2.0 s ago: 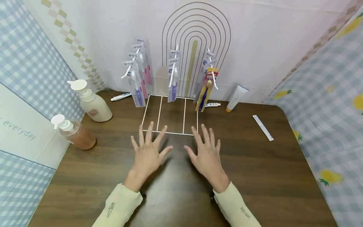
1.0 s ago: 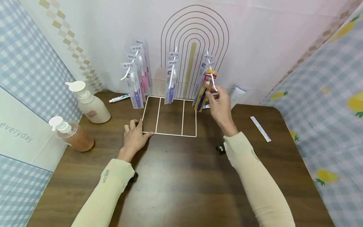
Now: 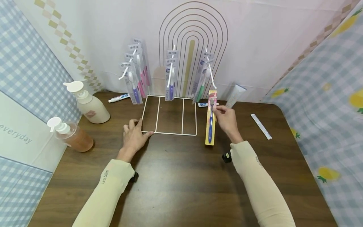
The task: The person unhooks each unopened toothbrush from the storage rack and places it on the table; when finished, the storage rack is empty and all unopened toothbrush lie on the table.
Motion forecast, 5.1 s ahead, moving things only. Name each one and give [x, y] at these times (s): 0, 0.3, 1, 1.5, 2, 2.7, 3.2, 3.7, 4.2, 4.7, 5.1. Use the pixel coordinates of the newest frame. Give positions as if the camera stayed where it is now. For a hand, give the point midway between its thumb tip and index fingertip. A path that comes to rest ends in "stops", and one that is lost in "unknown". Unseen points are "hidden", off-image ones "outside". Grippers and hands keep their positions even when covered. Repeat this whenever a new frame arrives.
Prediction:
blue toothbrush in yellow pack: [211, 118] [206, 130] [201, 133] stops
packaged green toothbrush: [201, 83] [201, 83] [201, 83] [201, 83] [201, 83] [201, 83] [200, 83] [205, 83] [219, 88] [216, 119] [212, 130]
right hand: [214, 109] [208, 121] [205, 126] [205, 126] [206, 123] [207, 82] [207, 84] [212, 82] [225, 86] [222, 111] [218, 122]

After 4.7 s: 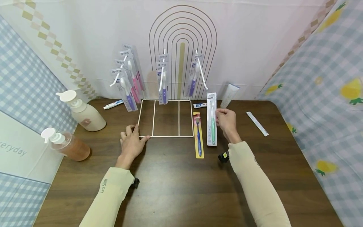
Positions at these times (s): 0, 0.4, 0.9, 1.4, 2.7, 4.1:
packaged green toothbrush: [212, 119] [209, 131] [208, 133] stops
right hand: [217, 111] [214, 122] [211, 125] [210, 126] [207, 83] [208, 70]

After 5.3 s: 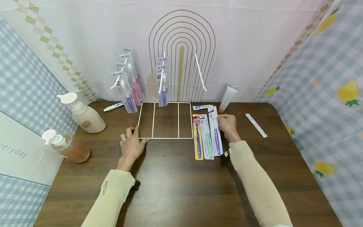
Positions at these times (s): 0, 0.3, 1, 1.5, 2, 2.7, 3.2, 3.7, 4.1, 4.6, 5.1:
packaged purple toothbrush: [162, 86] [162, 86] [162, 86] [162, 86] [162, 86] [162, 86] [162, 86] [164, 86] [169, 85] [185, 107] [210, 121]
right hand: [219, 117] [218, 122] [216, 122] [215, 123] [215, 123] [194, 107] [173, 88] [168, 86] [172, 85] [188, 102] [211, 111]

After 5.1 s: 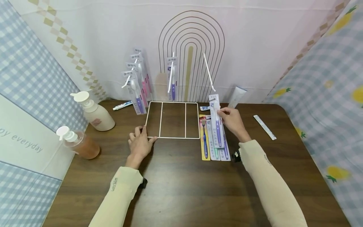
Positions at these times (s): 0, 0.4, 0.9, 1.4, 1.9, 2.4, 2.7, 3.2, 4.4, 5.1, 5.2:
packaged purple toothbrush: [217, 122] [229, 130] [231, 135] [231, 137] [232, 137] [231, 137] [231, 137] [231, 138] [228, 121] stops
right hand: [219, 112] [230, 120] [232, 125] [233, 128] [233, 129] [234, 128] [234, 128] [234, 123] [177, 74] [182, 73] [183, 72]

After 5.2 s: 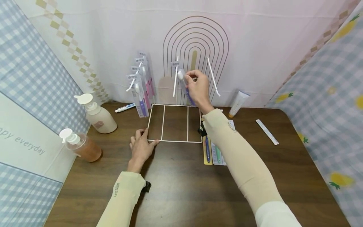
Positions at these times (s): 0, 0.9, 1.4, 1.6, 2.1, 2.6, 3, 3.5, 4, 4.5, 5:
packaged purple toothbrush: [184, 84] [205, 113] [231, 132] [239, 137] [243, 140] stops
left hand: [154, 133] [154, 134] [154, 134] [154, 133] [154, 133] [154, 133] [154, 133] [154, 133] [154, 134] [140, 112] [139, 101]
right hand: [187, 76] [210, 101] [233, 117] [241, 122] [244, 129] [244, 130] [244, 131] [233, 125] [200, 136] stops

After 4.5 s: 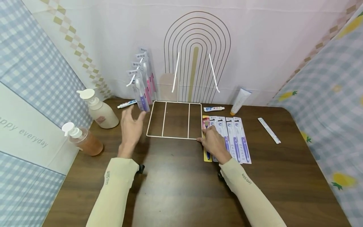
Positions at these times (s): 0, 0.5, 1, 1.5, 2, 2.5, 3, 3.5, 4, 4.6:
packaged purple toothbrush: [140, 92] [140, 94] [152, 100] [151, 130] [144, 135] stops
left hand: [141, 109] [140, 97] [152, 104] [151, 128] [143, 130] [142, 131] [141, 132] [142, 125] [140, 85] [142, 84]

